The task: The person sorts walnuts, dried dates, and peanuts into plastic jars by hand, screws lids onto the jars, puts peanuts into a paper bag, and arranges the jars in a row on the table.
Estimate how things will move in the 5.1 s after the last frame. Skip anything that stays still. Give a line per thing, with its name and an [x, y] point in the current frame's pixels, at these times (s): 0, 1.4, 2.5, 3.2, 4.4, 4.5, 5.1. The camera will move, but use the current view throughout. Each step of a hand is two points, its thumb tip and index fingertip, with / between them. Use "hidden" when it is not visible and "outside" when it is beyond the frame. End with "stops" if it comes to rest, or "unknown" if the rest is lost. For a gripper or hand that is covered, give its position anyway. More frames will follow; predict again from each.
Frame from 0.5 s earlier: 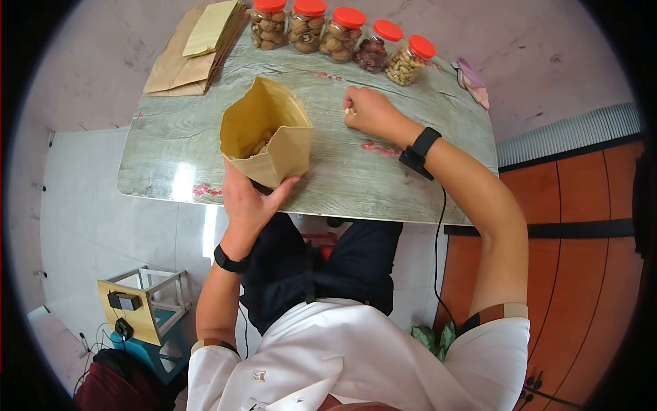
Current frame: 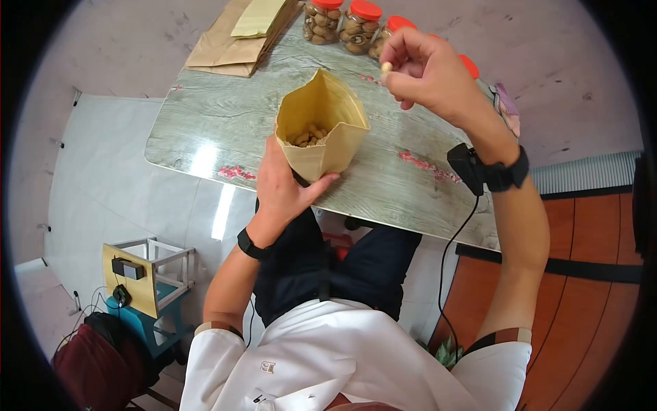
open yellow-brown paper bag: [320, 128] [323, 166] [351, 139] [322, 93] [378, 48] stops
red-lidded jar of peanuts: [467, 70] [467, 70] [467, 70] [467, 70] [464, 100] [469, 109] [482, 137]
red-lidded jar of dried dates: [425, 60] [425, 60] [425, 60] [425, 60] [426, 64] [426, 66] [462, 118]
left hand: [331, 175]/[300, 131] [323, 186]/[277, 114] [317, 176]/[292, 102] [300, 139]/[282, 92] [432, 74]/[454, 40] [434, 73]/[456, 41] [471, 138]/[486, 81]
right hand: [383, 79]/[383, 69] [344, 164]/[346, 141] [342, 168]/[340, 131] [327, 120]/[323, 92] [460, 101]/[485, 81] [465, 112]/[489, 89] [486, 134]/[512, 108]

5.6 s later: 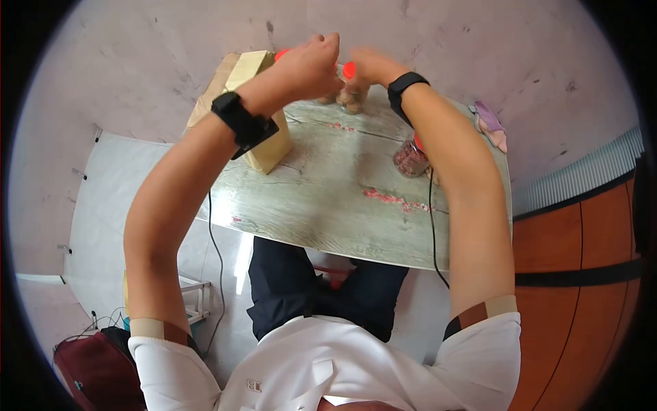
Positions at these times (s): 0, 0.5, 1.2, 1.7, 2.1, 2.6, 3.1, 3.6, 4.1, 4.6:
open yellow-brown paper bag: [269, 147] [269, 147] [269, 147] [269, 147] [269, 147] [262, 128] [260, 124] [261, 127] [271, 116] [270, 113]
red-lidded jar of walnuts: [353, 88] [378, 134] [382, 141] stops
red-lidded jar of walnuts: [326, 92] [320, 84] [328, 107] [352, 139] [350, 133] stops
red-lidded jar of walnuts: [282, 57] [282, 57] [282, 57] [282, 57] [286, 73] [310, 101] [311, 126] stops
left hand: [338, 85]/[333, 40] [332, 83]/[345, 46] [325, 105]/[353, 70] [353, 149]/[371, 86] [271, 198]/[238, 141] [272, 172]/[236, 128] [267, 163]/[241, 136] [257, 172]/[251, 151] [273, 161]/[258, 149] [274, 155]/[261, 144]
right hand: [346, 89]/[354, 59] [382, 142]/[375, 111] [389, 154]/[379, 113] [378, 144]/[378, 98] [291, 83]/[283, 50] [311, 99]/[302, 76] [309, 127]/[308, 104] [274, 105]/[284, 74] [275, 78]/[278, 75] [277, 72]/[287, 71]

